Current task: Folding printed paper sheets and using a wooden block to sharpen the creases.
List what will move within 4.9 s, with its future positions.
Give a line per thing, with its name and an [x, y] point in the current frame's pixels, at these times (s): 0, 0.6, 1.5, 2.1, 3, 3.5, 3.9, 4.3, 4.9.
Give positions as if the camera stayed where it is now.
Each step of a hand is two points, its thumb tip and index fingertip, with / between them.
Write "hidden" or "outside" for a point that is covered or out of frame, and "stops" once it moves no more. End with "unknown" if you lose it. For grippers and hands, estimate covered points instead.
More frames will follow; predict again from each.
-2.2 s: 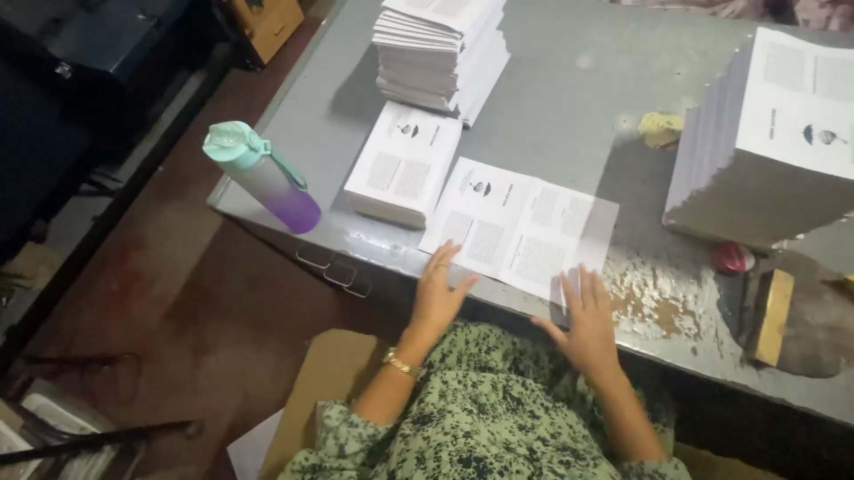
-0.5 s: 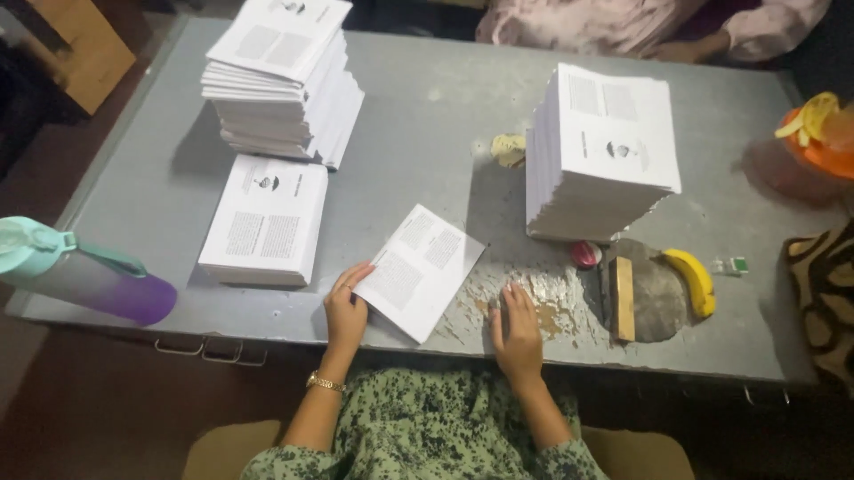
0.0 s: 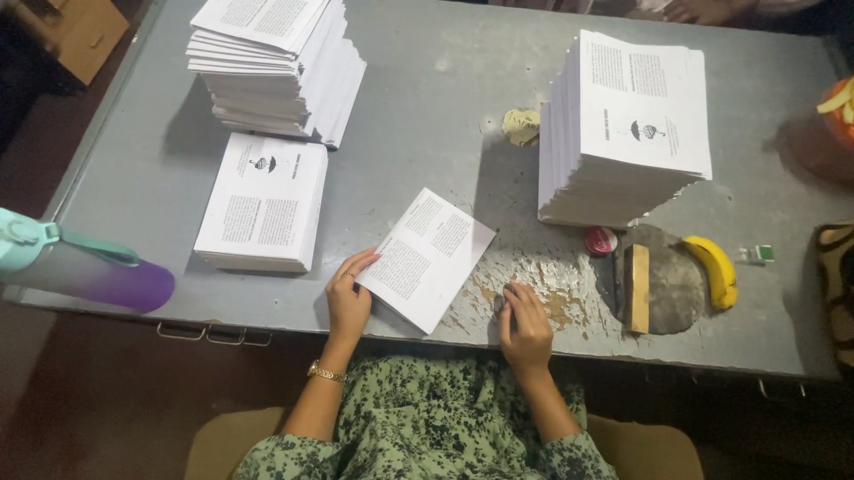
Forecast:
folded printed paper sheet: [427, 259] [426, 260] [428, 266] [444, 277] [422, 298] stops
left hand: [362, 279]/[380, 258] [361, 278]/[380, 259] [360, 280]/[381, 259] [376, 312]/[395, 271] [556, 339]/[559, 348] [551, 341]/[556, 349] [547, 342]/[554, 349] [548, 341]/[554, 347] [539, 347]/[544, 345]
right hand: [508, 305]/[503, 294] [508, 305]/[503, 295] [509, 305]/[503, 293] [519, 310]/[511, 297] [411, 410]/[412, 335] [410, 407]/[414, 334] [407, 409]/[414, 335] [410, 412]/[410, 340] [408, 437]/[409, 383]

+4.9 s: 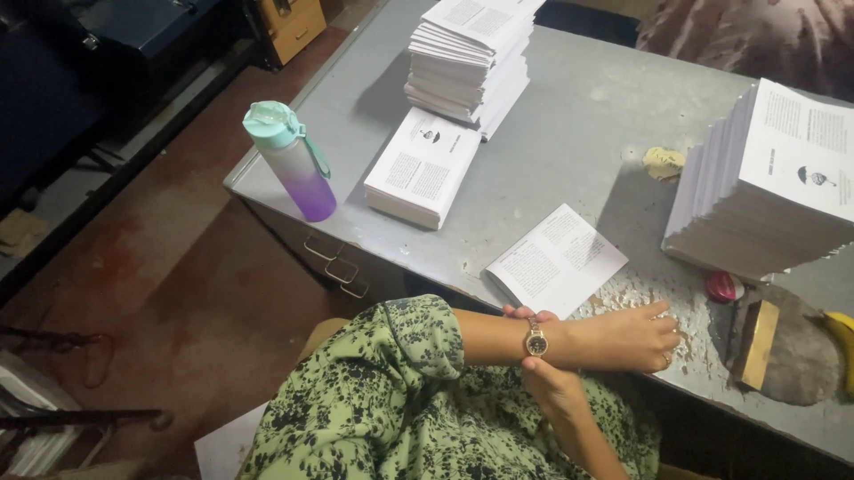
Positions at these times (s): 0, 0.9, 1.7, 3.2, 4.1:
folded printed paper sheet: [556, 263] [556, 263] [555, 302] [539, 299] [556, 294]
left hand: [646, 347]/[652, 348] [642, 342]/[653, 349] [521, 319]/[509, 276] [487, 295]/[492, 274] [504, 346]/[498, 269]
right hand: [523, 358]/[532, 318] [504, 348]/[521, 295] [551, 357]/[547, 348] [572, 347]/[587, 317] [581, 346]/[603, 326]

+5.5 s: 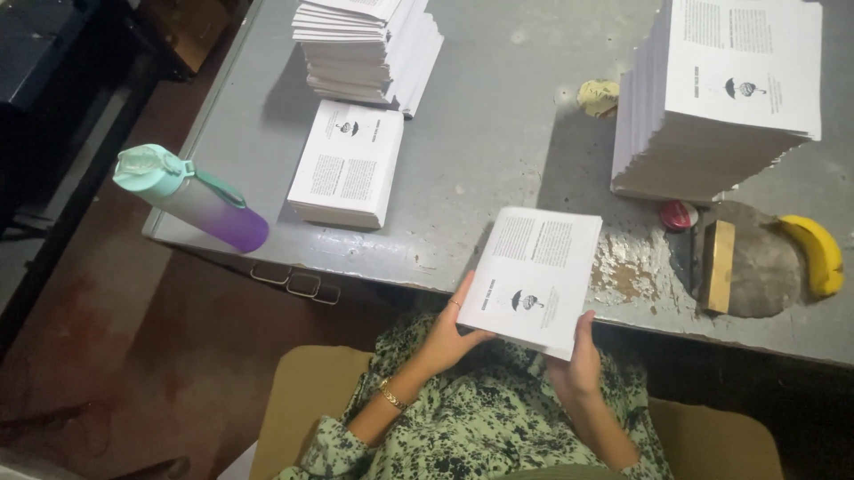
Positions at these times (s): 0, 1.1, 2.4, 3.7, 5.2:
folded printed paper sheet: [531, 280] [538, 262] [499, 254] [497, 263] [502, 284]
left hand: [495, 333]/[468, 270] [493, 229]/[474, 192] [491, 278]/[486, 257] [454, 266]/[452, 242] [452, 289]/[445, 287]
right hand: [589, 313]/[558, 303] [572, 286]/[585, 275] [521, 298]/[514, 274] [527, 302]/[513, 280] [545, 300]/[563, 285]

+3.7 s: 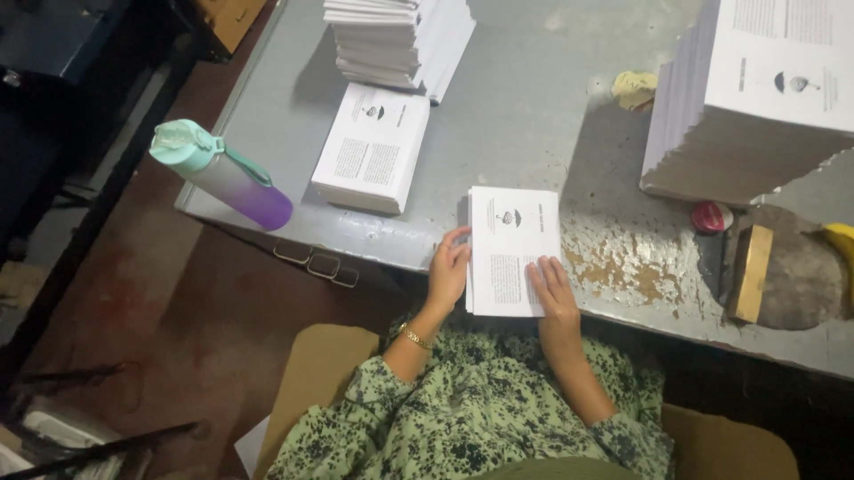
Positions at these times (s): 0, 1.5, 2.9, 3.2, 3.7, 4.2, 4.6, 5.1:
folded printed paper sheet: [514, 251] [517, 271] [517, 280] [517, 278] [520, 242] [519, 224] stops
left hand: [470, 251]/[469, 227] [467, 274]/[459, 272] [464, 278]/[457, 274] [470, 274]/[458, 270] [487, 234]/[475, 226] [489, 215]/[474, 201] [480, 219]/[471, 216] [485, 216]/[472, 213]
right hand: [542, 292]/[529, 268] [560, 289]/[580, 275] [576, 291]/[582, 287] [572, 291]/[580, 287] [563, 250]/[568, 246] [565, 235]/[584, 219] [562, 239]/[616, 208] [564, 233]/[614, 207]

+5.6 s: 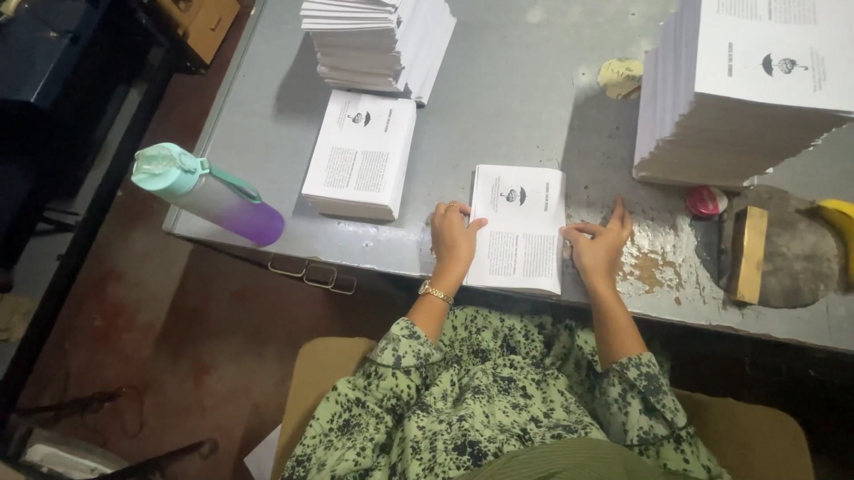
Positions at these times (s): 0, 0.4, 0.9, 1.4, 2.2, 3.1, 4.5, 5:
wooden block: [750, 255] [750, 255] [750, 255] [750, 255] [737, 248] [586, 230] [602, 187] [595, 217]
left hand: [483, 222]/[468, 216] [490, 226]/[492, 226] [514, 236]/[503, 218] [523, 242]/[536, 237] [533, 241]/[535, 225] [526, 245]/[531, 216] stops
right hand: [562, 233]/[593, 211] [559, 234]/[602, 206] [561, 233]/[604, 203] [563, 232]/[611, 194] [717, 253]/[759, 248] [575, 236]/[563, 232] [589, 183]/[578, 177] [581, 220]/[574, 211]

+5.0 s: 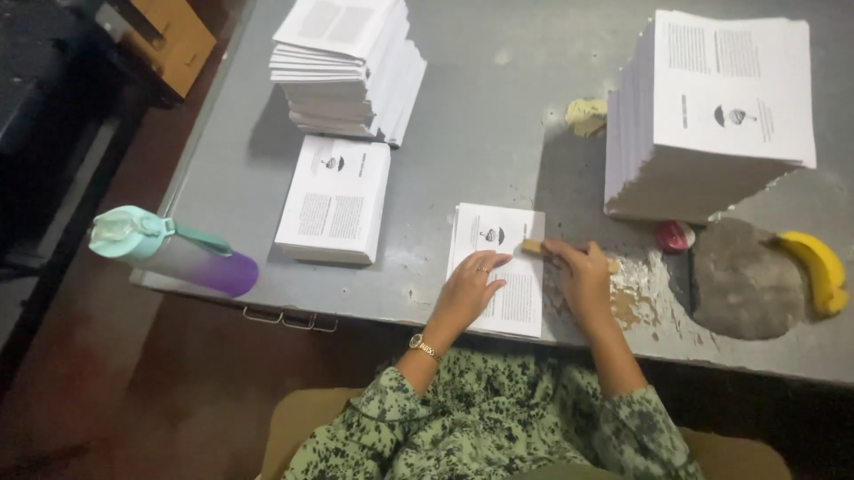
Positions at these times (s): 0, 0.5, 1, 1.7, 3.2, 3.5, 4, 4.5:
folded printed paper sheet: [496, 269] [497, 270] [495, 271] [527, 358] [724, 82] stops
folded printed paper sheet: [334, 193] [334, 193] [334, 193] [334, 193] [334, 193] [335, 191] [374, 234] [511, 309]
wooden block: [568, 256] [590, 339] [692, 329] stops
left hand: [503, 284]/[507, 257] [502, 286]/[507, 260] [502, 291]/[508, 274] [476, 389]/[491, 399] [373, 229]/[341, 214] [369, 227]/[348, 218] [385, 270]/[386, 287] [504, 373]/[493, 339]
right hand: [555, 258]/[548, 250] [577, 348]/[563, 340] [658, 333]/[665, 311] [605, 344]/[558, 339] [549, 312]/[538, 315] [545, 314]/[535, 315] [563, 316]/[541, 322] [519, 353]/[505, 357]

